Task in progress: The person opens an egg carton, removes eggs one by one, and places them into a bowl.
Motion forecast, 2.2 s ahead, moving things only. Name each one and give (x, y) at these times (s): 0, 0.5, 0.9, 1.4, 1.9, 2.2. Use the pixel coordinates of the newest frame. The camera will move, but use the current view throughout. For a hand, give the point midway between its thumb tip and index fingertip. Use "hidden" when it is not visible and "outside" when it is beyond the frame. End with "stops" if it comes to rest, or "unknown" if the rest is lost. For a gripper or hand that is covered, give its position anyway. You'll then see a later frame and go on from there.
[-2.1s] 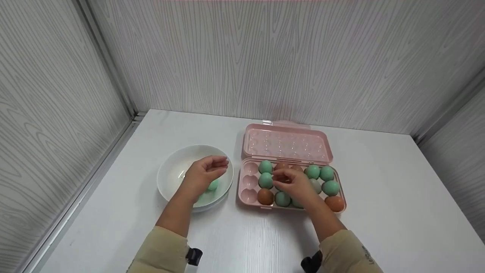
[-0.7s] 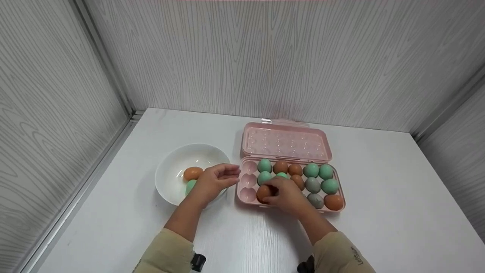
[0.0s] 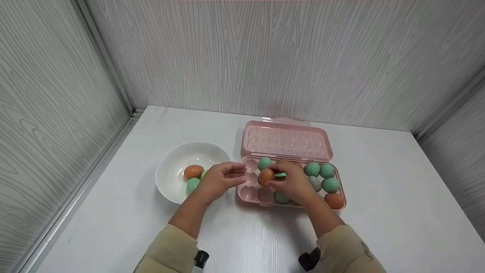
brown egg: (266, 177) (261, 174) (254, 172) (247, 169) (237, 167) (228, 167)
left hand: (244, 168) (252, 169) (255, 167) (249, 165) (237, 164) (229, 164)
right hand: (261, 173) (256, 168) (250, 167) (250, 165) (260, 163) (264, 164)

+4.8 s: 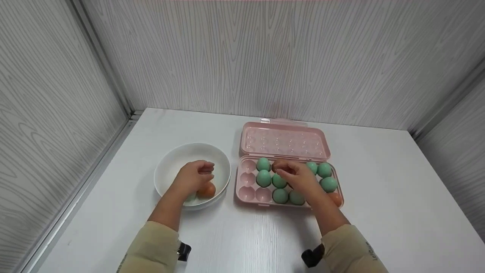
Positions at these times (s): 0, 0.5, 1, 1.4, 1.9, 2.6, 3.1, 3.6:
green egg: (264, 179) (264, 179) (264, 179) (264, 179) (262, 178) (265, 170) (259, 168) (254, 171)
left hand: (212, 167) (216, 158) (225, 161) (228, 163) (228, 163) (229, 164) (236, 164) (247, 168)
right hand: (272, 166) (275, 164) (270, 162) (262, 166) (258, 174) (262, 166) (256, 164) (250, 167)

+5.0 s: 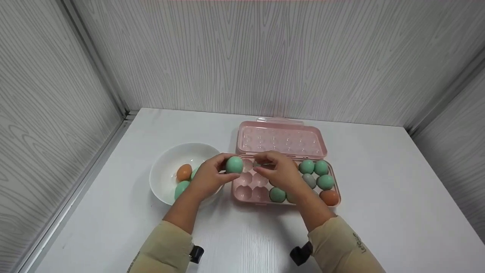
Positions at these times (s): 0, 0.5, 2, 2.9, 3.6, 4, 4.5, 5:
green egg: (234, 165) (220, 164) (215, 179) (210, 186) stops
left hand: (236, 161) (222, 161) (216, 176) (208, 172) (216, 152) (225, 152) (230, 156) (232, 160)
right hand: (251, 160) (254, 160) (258, 163) (259, 162) (267, 159) (272, 155) (267, 151) (259, 159)

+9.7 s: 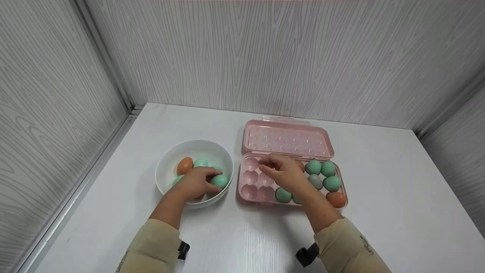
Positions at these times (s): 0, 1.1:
green egg: (219, 181) (213, 189)

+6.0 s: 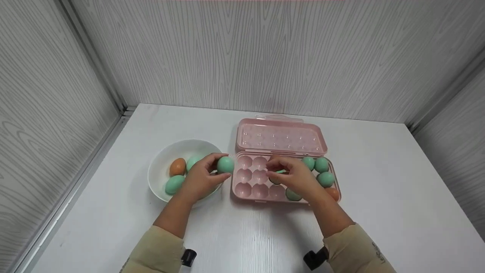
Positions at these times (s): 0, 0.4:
left hand: (227, 161) (217, 164)

